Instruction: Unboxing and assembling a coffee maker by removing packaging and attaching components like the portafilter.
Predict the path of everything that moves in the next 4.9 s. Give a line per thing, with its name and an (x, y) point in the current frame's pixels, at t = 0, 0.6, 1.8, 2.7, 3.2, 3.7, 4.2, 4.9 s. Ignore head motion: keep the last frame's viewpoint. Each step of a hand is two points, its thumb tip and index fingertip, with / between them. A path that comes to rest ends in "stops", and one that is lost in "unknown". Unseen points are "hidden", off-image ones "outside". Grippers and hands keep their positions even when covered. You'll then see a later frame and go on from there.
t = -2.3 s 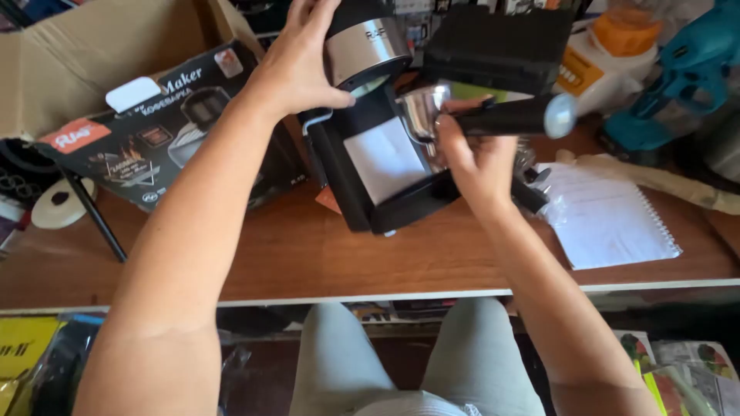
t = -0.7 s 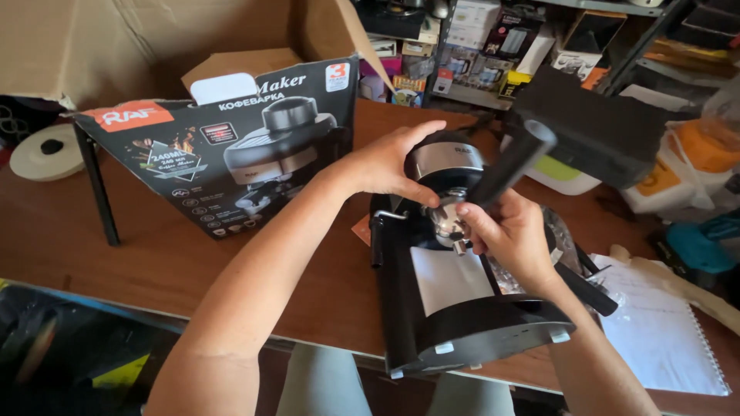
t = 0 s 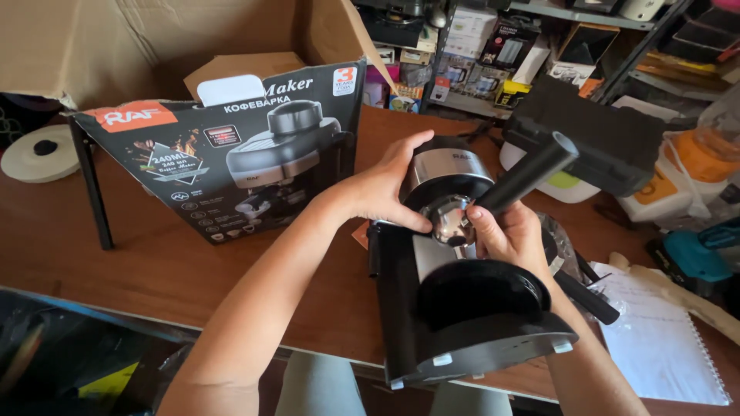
black and silver coffee maker: (453, 260) (454, 255) (457, 244) (448, 245) stops
steel portafilter with black handle: (497, 196) (497, 204) (503, 199) (495, 206) (498, 207) (495, 217) (489, 209) (480, 201)
round black drip tray: (481, 296) (484, 287) (457, 265) stops
left hand: (434, 233)/(435, 129) (470, 275)/(456, 220) (423, 243)/(412, 145) (422, 228)/(433, 144) (436, 206)/(433, 143) (438, 207)/(431, 144) (438, 211)/(432, 143) (421, 234)/(428, 146)
right hand: (474, 209)/(472, 221) (474, 220)/(467, 221) (481, 216)/(480, 216) (468, 225)/(469, 217) (458, 229)/(464, 216) (453, 239)/(457, 220) (459, 231)/(464, 212) (453, 224)/(475, 207)

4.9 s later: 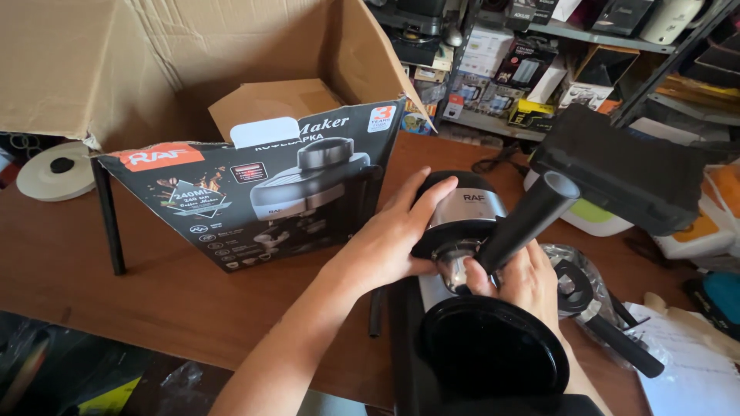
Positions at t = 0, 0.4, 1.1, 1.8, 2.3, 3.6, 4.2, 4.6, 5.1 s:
black and silver coffee maker: (465, 289) (463, 287) (466, 287) (467, 294) (463, 294) (431, 306) (484, 312) stops
steel portafilter with black handle: (503, 240) (496, 243) (518, 246) (475, 252) (487, 238) (537, 285) (646, 346) outside (705, 411)
round black drip tray: (494, 349) (494, 349) (494, 349) (494, 349) (494, 349) (494, 349) (552, 339) (554, 353) (570, 372)
left hand: (438, 274)/(450, 182) (438, 273)/(447, 182) (428, 279)/(453, 181) (441, 275)/(449, 181) (437, 287)/(447, 179) (449, 276)/(445, 250) (487, 262)/(511, 242) (531, 286)/(503, 308) (544, 274)/(531, 317)
right hand: (473, 264)/(497, 247) (465, 267)/(491, 254) (479, 265)/(499, 263) (449, 275)/(492, 273) (456, 271)/(490, 254) (486, 295)/(501, 280) (604, 346)/(595, 319) (673, 407)/(717, 411) (657, 382)/(706, 387)

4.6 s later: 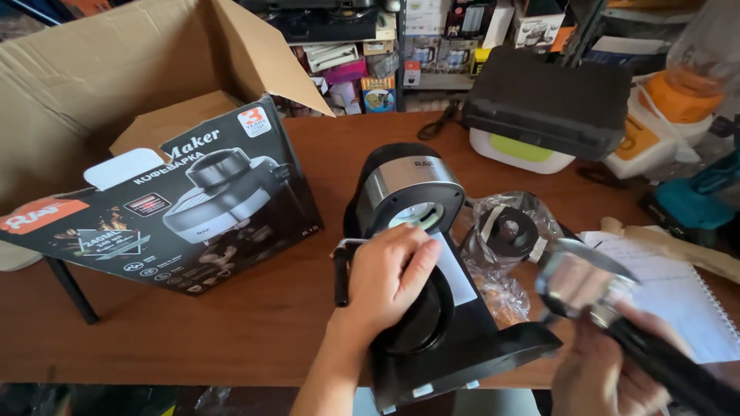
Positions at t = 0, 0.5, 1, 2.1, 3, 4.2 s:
steel portafilter with black handle: (630, 329) (602, 323) (592, 320) (579, 340) (476, 227) (451, 205)
round black drip tray: (414, 306) (418, 325) (233, 402) (295, 308) stops
left hand: (433, 242)/(419, 268) (428, 229)/(433, 272) (175, 259)/(235, 302) (261, 296)/(270, 296) (435, 373)/(421, 358) (458, 388)/(460, 375)
right hand: (598, 323)/(634, 317) (563, 304)/(597, 299) (562, 298)/(591, 299) (522, 292)/(564, 305) (465, 243)/(451, 237) (447, 210)/(436, 219)

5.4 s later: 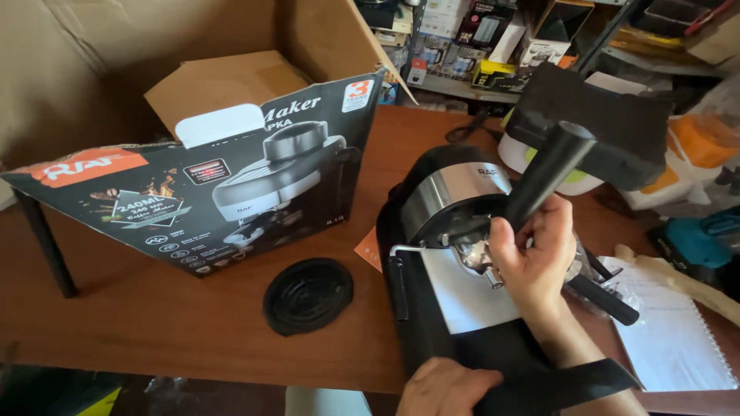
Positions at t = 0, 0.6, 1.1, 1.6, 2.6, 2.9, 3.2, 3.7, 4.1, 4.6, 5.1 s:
black and silver coffee maker: (472, 287) (448, 289) (486, 289) (469, 281) (473, 281) (477, 278) (476, 281) (485, 287) (488, 286) (503, 281) (500, 272)
steel portafilter with black handle: (518, 208) (495, 211) (490, 209) (504, 209) (509, 219) (505, 216) (483, 214) (514, 212) (555, 219) (580, 230) (574, 233)
left hand: (499, 403)/(501, 373) (431, 400)/(440, 386) (446, 274)/(439, 164) (448, 259)/(466, 152) (449, 248)/(462, 148) (458, 274)/(472, 147) (459, 282)/(470, 149) (486, 279)/(482, 148) (490, 244)/(480, 152) (503, 209)/(495, 153) (506, 208)/(497, 152)
right hand: (499, 221)/(533, 206) (477, 220)/(510, 201) (469, 222)/(508, 197) (488, 223)/(513, 195) (483, 230)/(524, 218) (492, 237)/(509, 209) (472, 241)/(493, 207) (489, 232)/(513, 224) (558, 234)/(529, 218) (610, 235)/(569, 218) (610, 243)/(566, 217)

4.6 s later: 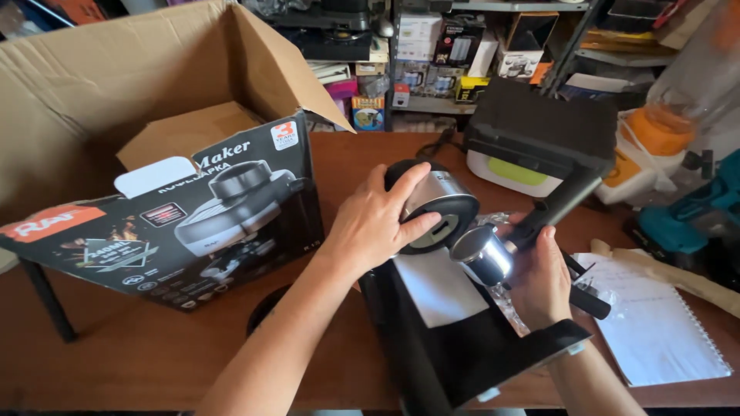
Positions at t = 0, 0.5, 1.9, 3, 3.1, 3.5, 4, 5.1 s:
black and silver coffee maker: (445, 287) (444, 278) (420, 281) (423, 291) (424, 290) (427, 286) stops
steel portafilter with black handle: (526, 229) (520, 232) (456, 243) (450, 222) (450, 223) (455, 220) (456, 235) (456, 220)
left hand: (435, 217)/(425, 165) (441, 216)/(427, 164) (409, 213)/(404, 166) (403, 261)/(394, 163) (402, 260)/(394, 163) (399, 258)/(399, 166) (395, 269)/(391, 165) (389, 257)/(389, 162)
right hand: (552, 231)/(515, 218) (553, 238)/(514, 218) (420, 259)/(442, 225) (425, 247)/(449, 185) (426, 251)/(491, 184) (461, 216)/(435, 212) (480, 195)/(466, 208) (455, 197)/(466, 197)

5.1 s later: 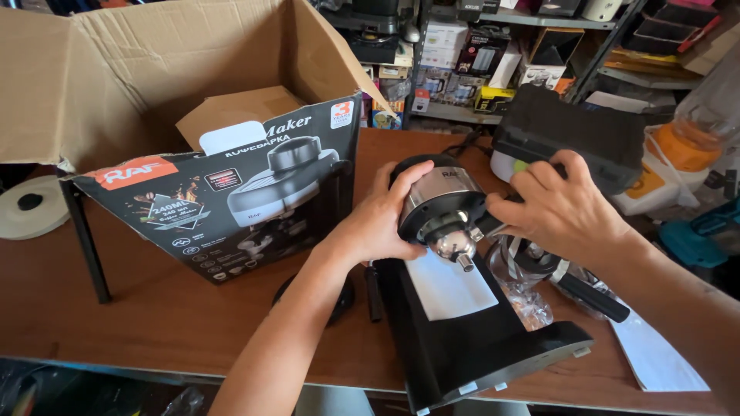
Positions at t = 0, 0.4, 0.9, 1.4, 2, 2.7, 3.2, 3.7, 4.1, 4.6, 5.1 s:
steel portafilter with black handle: (491, 225) (491, 219) (486, 219) (480, 218) (495, 204) (483, 211) (488, 216) (482, 218) (489, 217) (497, 216) (503, 211)
left hand: (421, 256)/(429, 166) (431, 271)/(424, 165) (455, 275)/(422, 169) (451, 273)/(417, 168) (444, 274)/(416, 169) (437, 274)/(415, 177) (422, 214)/(415, 177) (420, 216)/(413, 179) (437, 213)/(427, 177) (445, 208)/(436, 174) (442, 209)/(433, 175)
right hand: (491, 203)/(503, 204) (507, 188)/(499, 193) (512, 183)/(496, 198) (490, 211)/(482, 193) (535, 204)/(590, 125) (419, 237)/(435, 269) (423, 247)/(440, 268) (419, 244)/(441, 265) (424, 240)/(447, 263) (433, 237)/(455, 258) (436, 246)/(458, 262)

